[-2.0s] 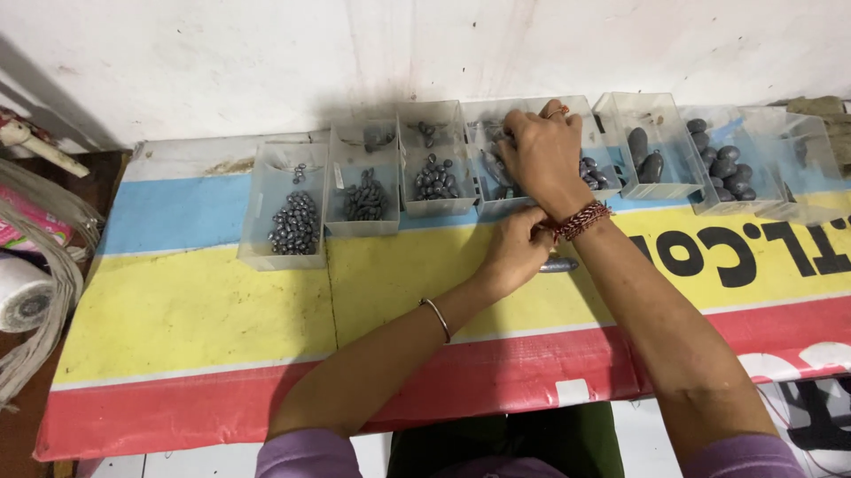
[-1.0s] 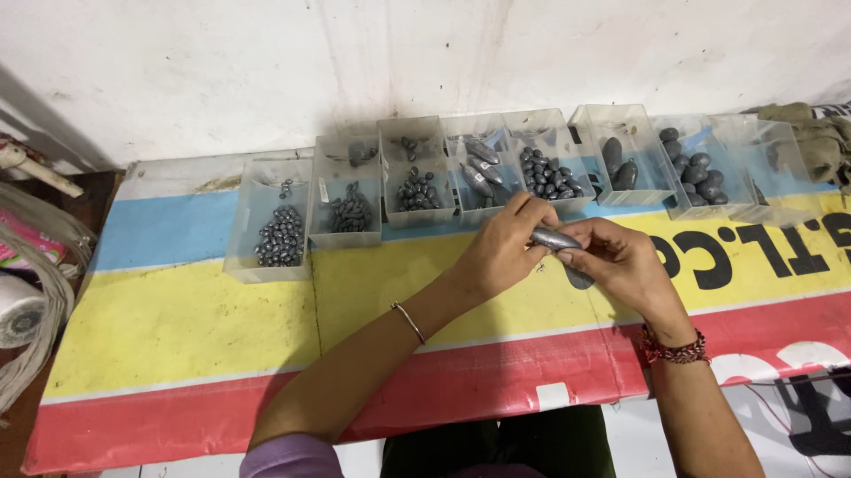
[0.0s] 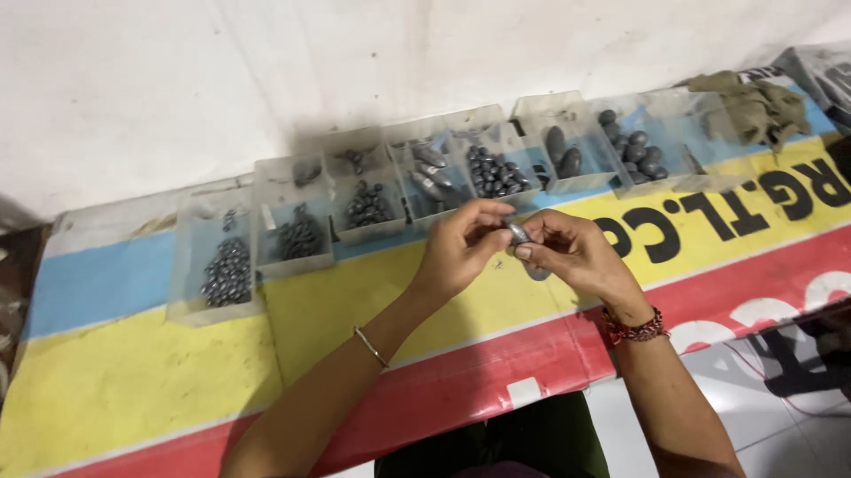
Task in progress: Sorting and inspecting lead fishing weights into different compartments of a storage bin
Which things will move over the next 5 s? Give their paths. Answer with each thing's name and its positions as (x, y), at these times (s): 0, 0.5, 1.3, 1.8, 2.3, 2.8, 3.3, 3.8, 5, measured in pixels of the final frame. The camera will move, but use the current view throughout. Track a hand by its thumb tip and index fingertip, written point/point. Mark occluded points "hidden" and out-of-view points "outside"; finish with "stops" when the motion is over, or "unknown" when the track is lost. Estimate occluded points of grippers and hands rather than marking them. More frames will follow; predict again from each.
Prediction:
long shiny lead weight: (517, 235) (693, 149) (688, 143) stops
long dark lead weight: hidden hidden hidden (723, 165) (676, 210) (743, 120) hidden hidden hidden
left hand: (511, 234)/(513, 210) (522, 273)/(526, 265) (518, 270)/(523, 267) (517, 272)/(522, 267) (515, 275)/(520, 270) (518, 279)/(523, 270) (517, 286)/(525, 263) (223, 227)/(192, 205) (217, 216)/(195, 182)
right hand: (519, 253)/(518, 238) (680, 163)/(683, 161) (696, 154)/(700, 151) (736, 162)/(724, 149) (688, 214)/(669, 186) (736, 132)/(746, 113) unknown

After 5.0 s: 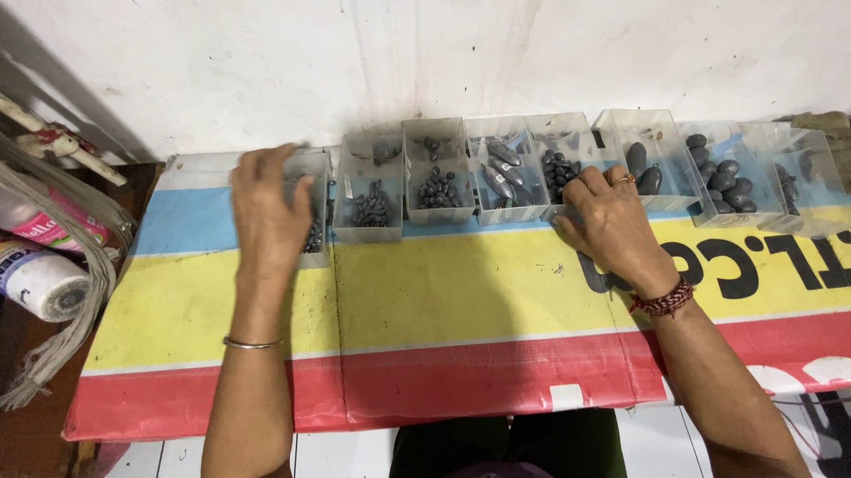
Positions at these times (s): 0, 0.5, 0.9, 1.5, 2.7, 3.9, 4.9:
clear plastic bin: (566, 162) (578, 208) (583, 239) (592, 267) (480, 256) (589, 274) (609, 260)
pile of small oval lead weights: (560, 175) (566, 218) (578, 260) (578, 301) (420, 287) (460, 283) (475, 281)
left hand: (308, 181)/(297, 147) (489, 276)/(488, 238) (596, 332)/(586, 232) (612, 330)/(588, 252) (462, 242)/(486, 222) (460, 235)/(492, 239) (481, 251)/(498, 242)
right hand: (559, 218)/(569, 205) (558, 269)/(567, 260) (570, 323)/(577, 274) (574, 346)/(596, 317) (405, 234)/(437, 240) (584, 230)/(606, 245) (574, 312)/(579, 279)

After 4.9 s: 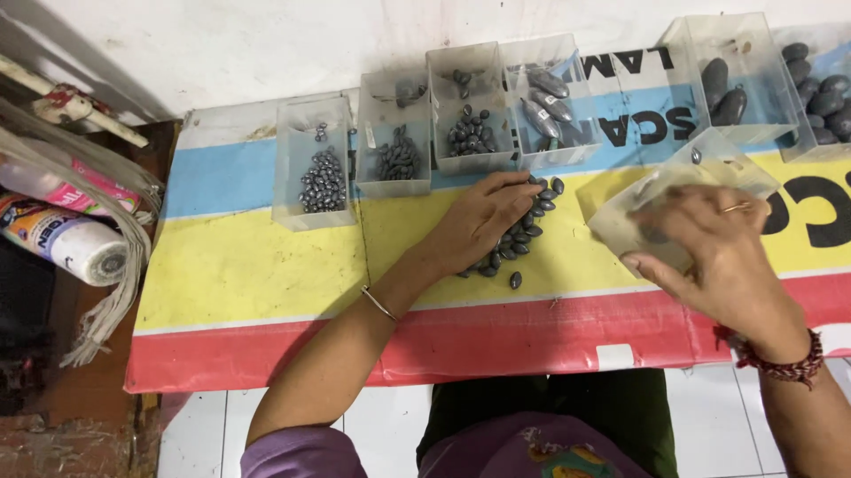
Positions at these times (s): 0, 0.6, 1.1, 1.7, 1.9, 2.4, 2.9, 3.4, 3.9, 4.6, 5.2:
clear plastic bin: (678, 206) (649, 130) (648, 118) (638, 96) stops
small oval lead weight: hidden hidden hidden hidden (559, 188) (574, 178) (587, 184) (570, 192) (568, 193) (574, 196) (543, 206)
small oval lead weight: hidden hidden hidden hidden hidden hidden (570, 185) (554, 194) (548, 194) (554, 198) hidden
left hand: (522, 200)/(541, 189) (527, 204)/(544, 187) (524, 196)/(539, 176) (513, 195)/(534, 178) (511, 191)/(533, 183) (544, 178)/(538, 181) (567, 193)/(572, 174) (549, 199)/(554, 185) (548, 202)/(550, 185) (553, 204)/(556, 188) (529, 205)/(536, 174)
right hand: (629, 267)/(638, 228) (675, 190)/(662, 194) (653, 177)/(647, 159) (558, 188)/(550, 182) (563, 194)/(563, 188) (585, 185)/(573, 172) (591, 193)/(589, 175) (581, 197)/(568, 183) (575, 200)/(571, 187) (582, 204)/(581, 191) (546, 207)/(533, 198)

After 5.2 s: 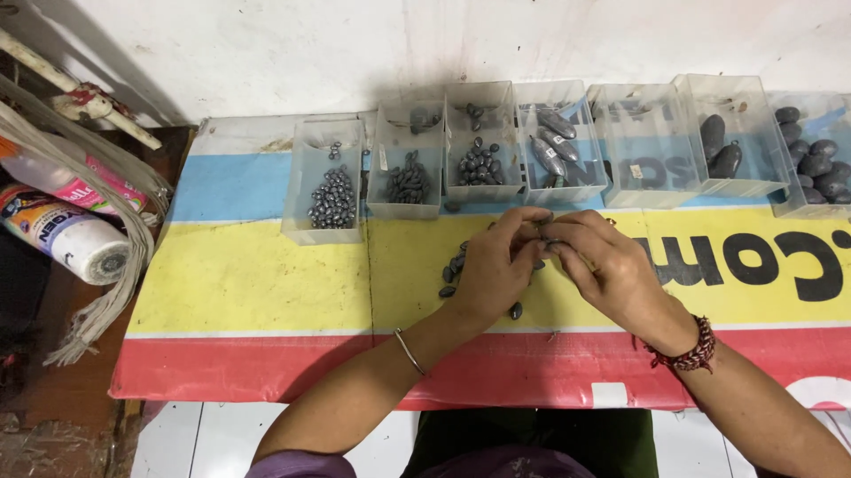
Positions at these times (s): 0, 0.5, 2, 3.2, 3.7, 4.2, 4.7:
small oval lead weight: (549, 242) (668, 169) hidden hidden hidden hidden hidden
small oval lead weight: hidden hidden (556, 232) (552, 228) (557, 229) (572, 226) (570, 231)
left hand: (534, 239)/(543, 210) (512, 208)/(519, 197) (538, 248)/(535, 223) (548, 236)/(551, 216) (540, 228)/(547, 209) (546, 234)/(553, 219) (554, 238)/(555, 224)
right hand: (551, 243)/(540, 233) (668, 171)/(660, 160) (557, 239)/(556, 230) (562, 233)/(555, 229) (553, 240)/(551, 223) (579, 237)/(572, 218) (576, 238)/(572, 225)

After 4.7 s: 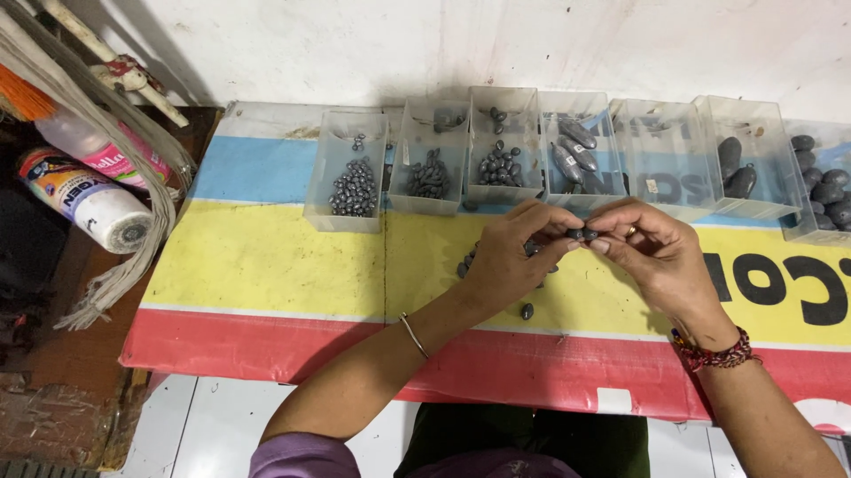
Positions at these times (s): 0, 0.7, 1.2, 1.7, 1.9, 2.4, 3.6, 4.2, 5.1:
small oval lead weight: (589, 235) (589, 241) (591, 243) (587, 241) (581, 239) (609, 236) hidden hidden hidden
left hand: (575, 240)/(577, 226) (584, 249)/(572, 233) (586, 252)/(570, 239) (589, 258)/(570, 242) (577, 253)/(566, 234) (582, 249)/(576, 216) (532, 226)/(537, 221) (534, 260)/(529, 247) (572, 239)/(570, 211)
right hand: (594, 243)/(591, 230) (591, 253)/(597, 238) (594, 255)/(599, 239) (592, 252)/(585, 231) (583, 252)/(577, 233) (600, 239)/(603, 235) (570, 240)/(562, 227) (557, 258)/(553, 241) (580, 250)/(581, 226)

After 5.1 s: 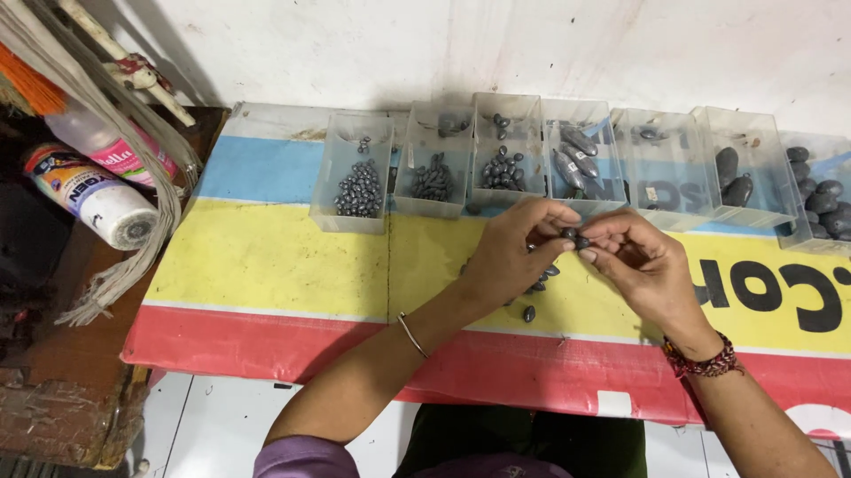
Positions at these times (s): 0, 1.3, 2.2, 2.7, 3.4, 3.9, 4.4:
thin metal pin: hidden hidden (545, 233) (563, 233) (545, 199) hidden hidden
small oval lead weight: (582, 243) (593, 244) (582, 239) (582, 238) (695, 187) (653, 192) (653, 192)
left hand: (573, 241)/(572, 213) (587, 249)/(576, 237) (566, 245)/(561, 231) (575, 239)/(566, 239) (539, 209)/(541, 212) (551, 226)/(557, 220) (554, 238)/(558, 222)
right hand: (581, 252)/(583, 228) (598, 254)/(597, 238) (581, 247)/(582, 230) (583, 246)/(581, 230) (692, 194)/(694, 185) (578, 237)/(577, 214) (563, 246)/(566, 228)

